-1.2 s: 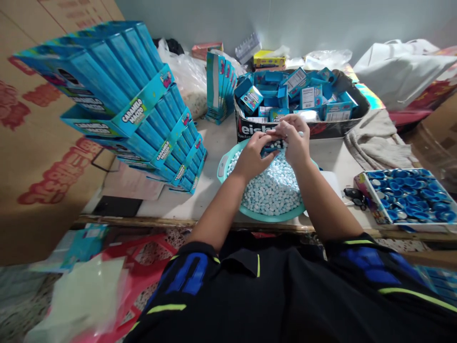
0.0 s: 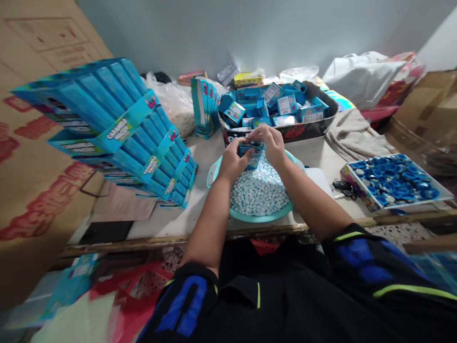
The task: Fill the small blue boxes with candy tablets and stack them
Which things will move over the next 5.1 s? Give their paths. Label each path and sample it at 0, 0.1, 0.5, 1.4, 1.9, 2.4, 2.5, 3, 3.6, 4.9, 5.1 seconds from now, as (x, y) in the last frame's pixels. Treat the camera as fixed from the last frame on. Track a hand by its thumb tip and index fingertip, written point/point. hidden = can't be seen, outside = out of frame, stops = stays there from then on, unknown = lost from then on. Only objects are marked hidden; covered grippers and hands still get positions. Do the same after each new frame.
handful of candy tablets: hidden hidden hidden hidden (263, 176) (262, 136) (263, 138) (261, 137) (253, 140) hidden hidden
left hand: (253, 150)/(249, 143) (253, 151)/(247, 142) (257, 154)/(255, 148) (253, 156)/(245, 147) (254, 159)/(248, 148) (257, 161)/(252, 149) (257, 161)/(252, 150) (258, 162)/(254, 151) (257, 161)/(255, 147) (256, 161)/(253, 149) (256, 161)/(251, 149)
right hand: (265, 125)/(253, 139) (268, 123)/(253, 136) (281, 117)/(260, 127) (253, 176)/(257, 170) (254, 180)/(258, 180) (258, 121)/(258, 131) (258, 121)/(259, 132) (257, 123)/(262, 130) (255, 127)/(256, 133) (254, 157)/(257, 157) (258, 153)/(259, 153)

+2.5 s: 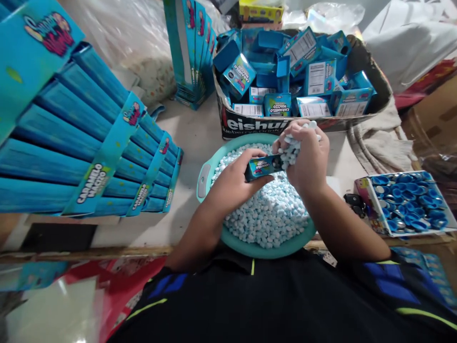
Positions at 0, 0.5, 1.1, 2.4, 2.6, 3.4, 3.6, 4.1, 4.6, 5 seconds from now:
small blue candy tin: (265, 168) (267, 169) (266, 167) (263, 170) (262, 169) (260, 163) (263, 163) (323, 170) (348, 187) (347, 188)
handful of candy tablets: (292, 149) (291, 150) (282, 161) hidden hidden hidden hidden hidden hidden hidden
left hand: (273, 178)/(267, 156) (275, 180)/(270, 159) (274, 180)/(274, 157) (273, 180)/(270, 159) (271, 179)/(266, 157) (268, 174)/(260, 152) (270, 174)/(259, 148) (274, 188)/(269, 173) (271, 186)/(263, 171) (274, 182)/(265, 169)
right hand: (291, 118)/(286, 135) (293, 125)/(293, 136) (293, 140)/(290, 148) (272, 177)/(277, 178) (279, 170)/(283, 174) (281, 167)/(282, 156) (266, 183)/(266, 161) (311, 182)/(321, 169) (336, 198)/(351, 187) (377, 217)/(377, 211)

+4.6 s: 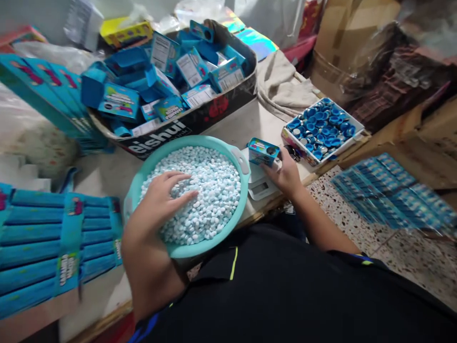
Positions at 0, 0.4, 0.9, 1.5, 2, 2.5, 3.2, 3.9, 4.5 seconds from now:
handful of candy tablets: hidden hidden hidden hidden hidden hidden (285, 137) (282, 140) (276, 142)
left hand: (196, 191)/(192, 180) (195, 185)/(192, 177) (191, 182)/(190, 182) (202, 182)/(202, 181) (194, 182)/(195, 182) (185, 180)/(187, 180) (185, 183)/(189, 180) stops
right hand: (262, 165)/(270, 150) (300, 161)/(300, 157) (298, 159)/(296, 159) (298, 160)/(296, 160) (195, 215)/(197, 197) (192, 186)/(205, 192) (300, 103)/(290, 128) (296, 101)/(285, 132) (280, 109)/(278, 138)

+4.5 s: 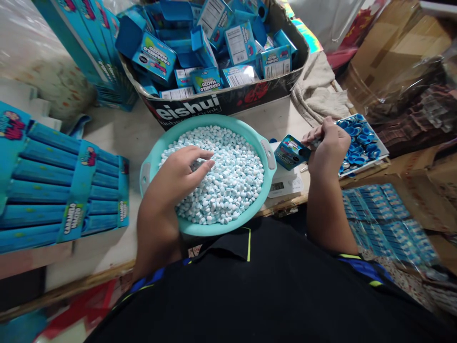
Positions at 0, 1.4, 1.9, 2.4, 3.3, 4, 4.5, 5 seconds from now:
small blue candy tin: (291, 152) (291, 152) (291, 152) (291, 152) (291, 152) (291, 152) (289, 148) (262, 138)
left hand: (214, 162)/(215, 159) (212, 158)/(213, 158) (221, 174)/(223, 173) (220, 180)/(223, 178) (220, 169)/(219, 167) (222, 171)/(221, 168) (220, 173)/(220, 167) (221, 180)/(224, 173)
right hand: (334, 109)/(317, 139) (268, 181)/(260, 179) unknown

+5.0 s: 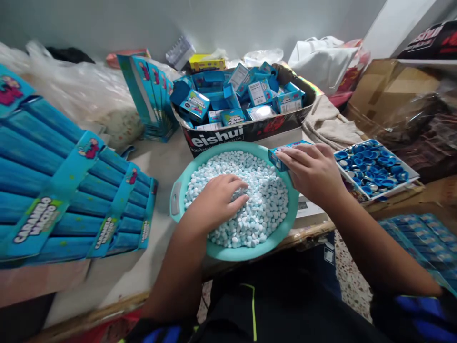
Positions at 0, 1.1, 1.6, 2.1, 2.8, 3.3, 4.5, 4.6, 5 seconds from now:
small blue candy tin: (287, 156) (311, 167) (311, 167) (312, 167) (303, 164) (297, 168) (311, 165) stops
right hand: (289, 167)/(273, 157) (321, 181)/(332, 163) (354, 183)/(340, 174) (310, 188)/(339, 160) (311, 180)/(306, 167) (308, 181)/(304, 167) (311, 176)/(322, 156) (309, 173)/(319, 158) (339, 178)/(343, 167)

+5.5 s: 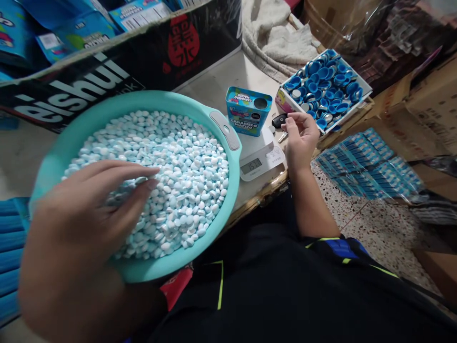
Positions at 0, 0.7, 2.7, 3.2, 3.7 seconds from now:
left hand: (151, 188)/(166, 175) (151, 177)/(145, 172) (173, 189)/(169, 172) (173, 192)/(169, 179) (168, 193)/(167, 187)

